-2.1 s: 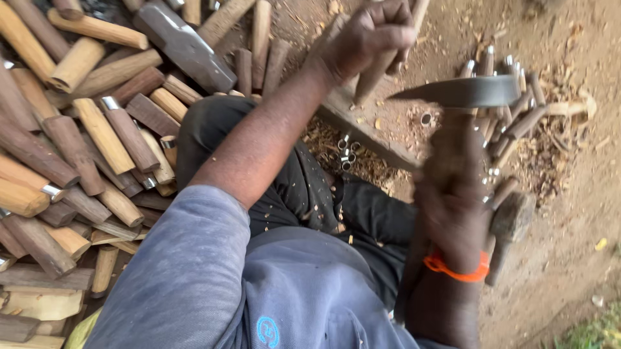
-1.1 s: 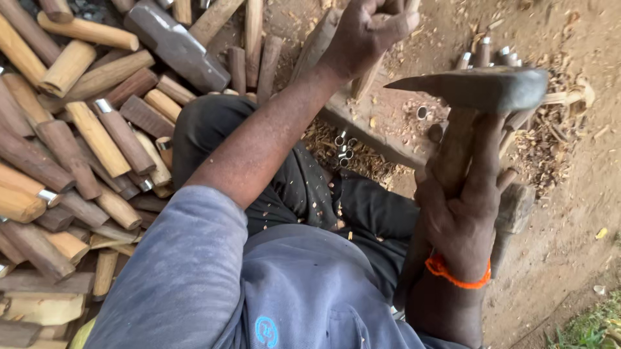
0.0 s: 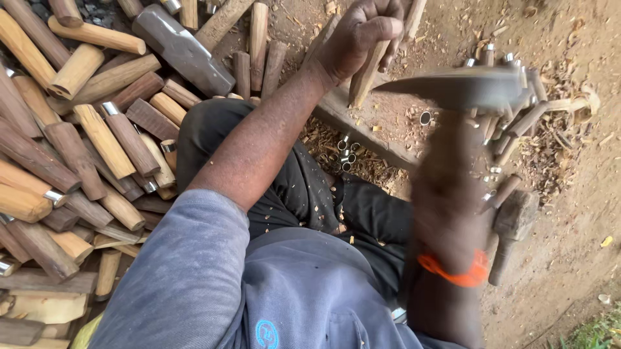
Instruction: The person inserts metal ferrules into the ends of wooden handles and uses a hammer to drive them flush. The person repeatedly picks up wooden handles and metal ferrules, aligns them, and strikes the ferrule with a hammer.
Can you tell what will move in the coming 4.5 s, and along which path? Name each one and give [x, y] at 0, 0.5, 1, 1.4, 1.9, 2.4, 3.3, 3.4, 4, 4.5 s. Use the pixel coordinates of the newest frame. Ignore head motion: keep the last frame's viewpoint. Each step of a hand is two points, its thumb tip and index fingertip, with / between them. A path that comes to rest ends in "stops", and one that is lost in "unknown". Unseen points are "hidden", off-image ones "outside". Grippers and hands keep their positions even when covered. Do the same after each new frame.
left hand: [399, 26]/[393, 31] [396, 29]/[397, 34] [397, 16]/[393, 45] [403, 23]/[399, 32] outside/[383, 40] [396, 33]/[396, 29] [459, 115]/[472, 81] [457, 115]/[472, 83] [452, 117]/[469, 86] [458, 119]/[469, 79]
right hand: [410, 164]/[455, 105] [403, 170]/[430, 113] [400, 173]/[422, 107] [397, 168]/[426, 106] [386, 166]/[415, 102] [415, 191]/[445, 135] [440, 200]/[491, 170] stops

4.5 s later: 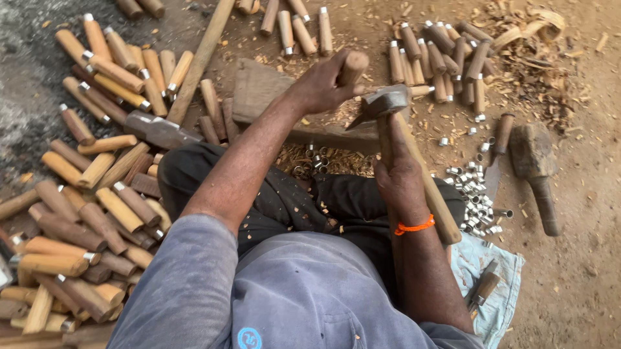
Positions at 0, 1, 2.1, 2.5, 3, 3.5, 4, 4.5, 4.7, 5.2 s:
left hand: [362, 92]/[355, 59] [321, 113]/[319, 87] [325, 107]/[320, 81] [340, 116]/[336, 95] [333, 117]/[339, 99] [332, 110]/[334, 95] [346, 113]/[343, 85] [347, 111]/[359, 94] [346, 119]/[356, 92] [344, 110]/[344, 94]
right hand: [381, 164]/[396, 116] [378, 155]/[381, 112] [376, 157]/[389, 107] [375, 152]/[388, 101] [377, 155]/[391, 105] [374, 155]/[392, 106] [376, 158]/[400, 110] stops

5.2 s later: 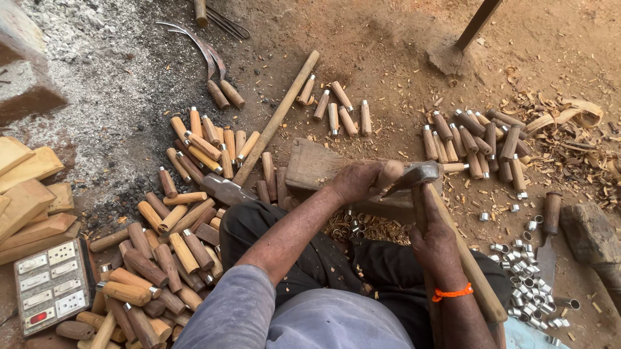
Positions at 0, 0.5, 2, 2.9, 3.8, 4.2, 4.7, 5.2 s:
left hand: [381, 187]/[380, 174] [389, 186]/[390, 175] [372, 177]/[377, 164] [373, 188]/[371, 178] [322, 154]/[318, 148] [319, 129]/[338, 140] [324, 138]/[332, 145] [313, 137]/[324, 147]
right hand: [415, 231]/[430, 187] [417, 232]/[433, 187] [407, 223]/[420, 181] [409, 223]/[420, 179] [356, 202]/[358, 159] [347, 202]/[358, 161] [327, 247]/[341, 239] [350, 223]/[356, 178]

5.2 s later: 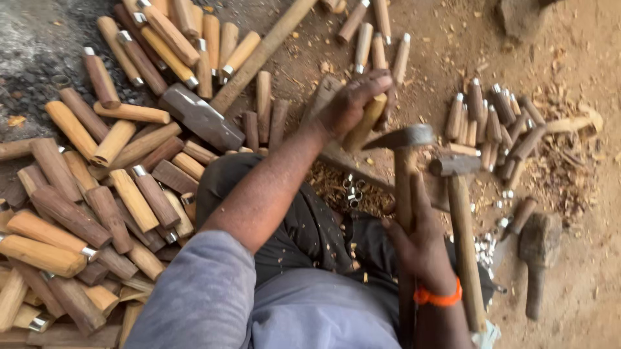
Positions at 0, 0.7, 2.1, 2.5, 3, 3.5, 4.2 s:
left hand: [385, 84]/[387, 102] [383, 96]/[381, 103] [379, 92]/[377, 103] [379, 95]/[378, 107] [381, 92]/[381, 105] [380, 84]/[381, 103] [373, 87]/[378, 99]
right hand: [387, 218]/[420, 168] [414, 216]/[467, 160] [411, 217]/[467, 160] [412, 215]/[457, 162] [416, 217]/[482, 160] [406, 207]/[453, 153] [437, 229]/[528, 185]

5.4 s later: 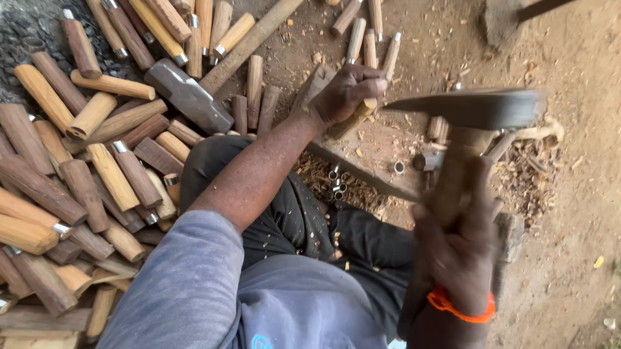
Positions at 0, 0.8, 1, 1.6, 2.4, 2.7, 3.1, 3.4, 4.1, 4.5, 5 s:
left hand: [381, 87]/[372, 103] [379, 86]/[375, 106] [380, 87]/[376, 106] [397, 106]/[396, 116] [387, 90]/[380, 107] [385, 81]/[379, 99] [386, 80]/[384, 99] [389, 86]/[377, 105] [382, 84]/[381, 99] [382, 88]/[386, 96] [387, 94]/[385, 103]
right hand: [419, 212]/[483, 161] [421, 217]/[505, 175] [402, 204]/[452, 153] [417, 220]/[474, 168] [420, 210]/[476, 160] [416, 215]/[452, 173] [410, 205]/[463, 156] [423, 231]/[511, 191] [431, 225]/[522, 181] [433, 219]/[512, 176] [411, 225]/[465, 179]

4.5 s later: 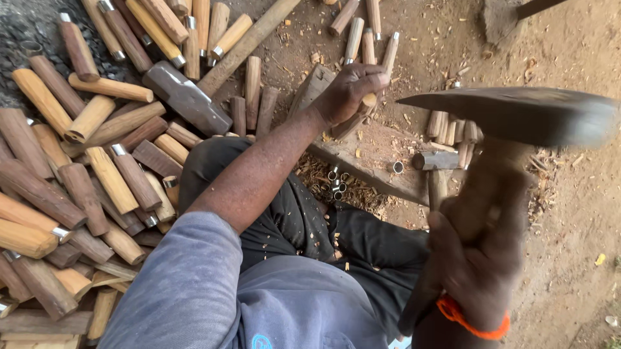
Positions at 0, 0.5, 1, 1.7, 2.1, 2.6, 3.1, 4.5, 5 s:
left hand: [379, 84]/[383, 93] [384, 91]/[382, 100] [378, 78]/[373, 96] [378, 86]/[380, 95] [377, 88]/[375, 100] stops
right hand: [431, 217]/[509, 174] [409, 223]/[463, 177] [401, 199]/[448, 148] [421, 206]/[488, 156] [398, 204]/[439, 154] [401, 197]/[451, 140] [403, 192]/[458, 143] [405, 211]/[453, 157] [399, 200]/[445, 152]

